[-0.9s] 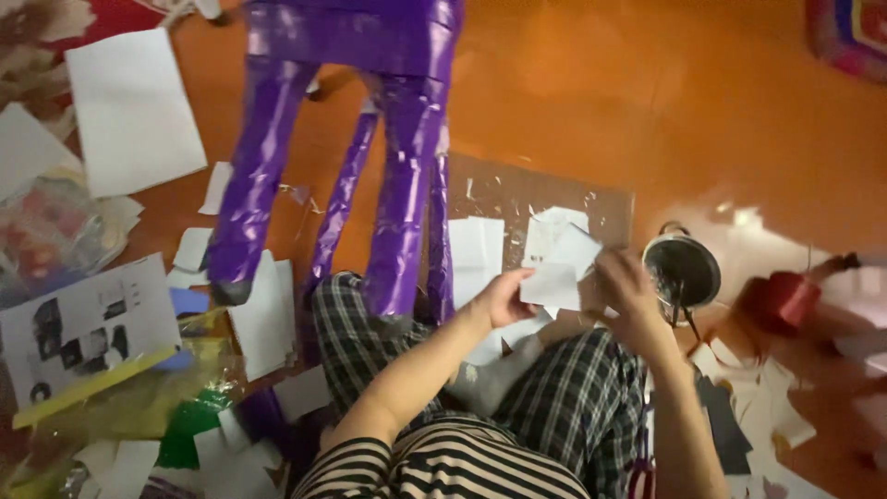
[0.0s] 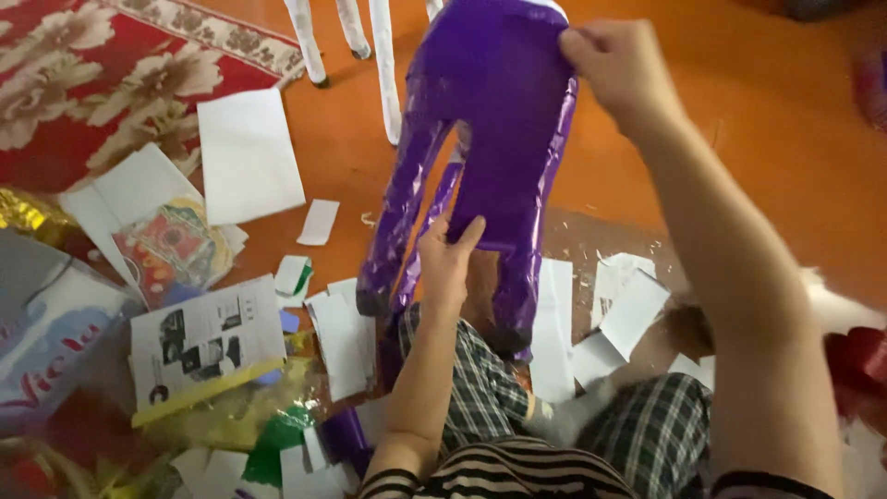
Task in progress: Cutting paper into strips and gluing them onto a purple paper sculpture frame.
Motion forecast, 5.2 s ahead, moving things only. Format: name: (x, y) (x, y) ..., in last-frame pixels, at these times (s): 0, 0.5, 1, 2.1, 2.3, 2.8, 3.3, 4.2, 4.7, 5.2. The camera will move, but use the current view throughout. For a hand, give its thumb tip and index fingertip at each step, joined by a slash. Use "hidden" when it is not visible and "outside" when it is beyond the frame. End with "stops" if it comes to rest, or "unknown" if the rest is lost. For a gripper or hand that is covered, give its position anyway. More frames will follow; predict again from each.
purple four-legged paper sculpture: (468, 173) (468, 173) (468, 173) (468, 173) (468, 173) (468, 173) (448, 138) (451, 127) stops
purple paper sheet with white back: (499, 125) (472, 114) (472, 110) (479, 101) (484, 92) (477, 73) hidden hidden hidden hidden
left hand: (483, 221)/(480, 212) (456, 201)/(455, 194) (456, 203)/(453, 197) (468, 183)/(466, 170) (471, 170)/(467, 154) (458, 139)/(459, 131) (448, 121)/(451, 118) (456, 126)/(464, 116) (435, 135)/(443, 132) (439, 158)/(439, 145)
right hand: (564, 40)/(567, 58) (507, 59)/(516, 56) (505, 63)/(524, 55) (460, 146)/(460, 137) (466, 149)/(460, 137) (491, 166)/(471, 132) (487, 233)/(516, 199) (491, 227)/(518, 195) (493, 231)/(516, 199) (499, 232)/(522, 201)

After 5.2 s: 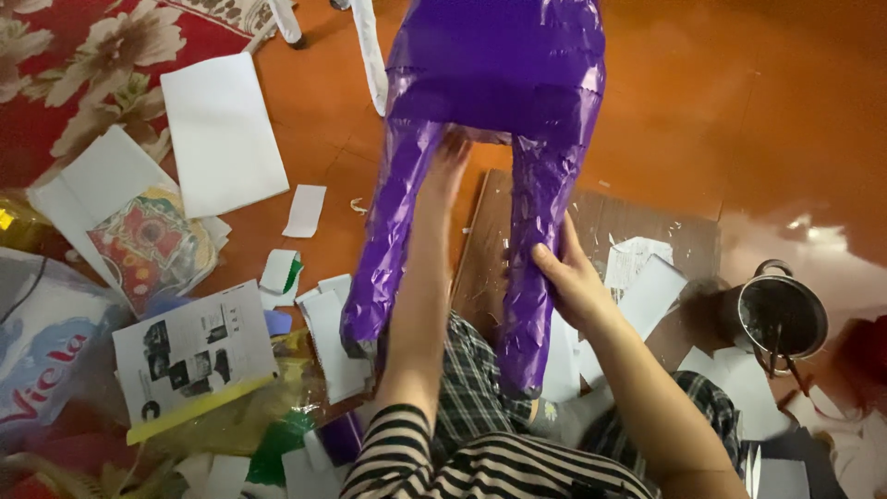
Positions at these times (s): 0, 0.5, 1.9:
purple four-legged paper sculpture: (485, 128) (544, 162) (792, 322)
left hand: (460, 151)/(459, 136) (447, 144)/(441, 133) (449, 200)/(442, 156)
right hand: (536, 250)/(560, 208) (501, 161)/(504, 148) (583, 242)/(573, 187)

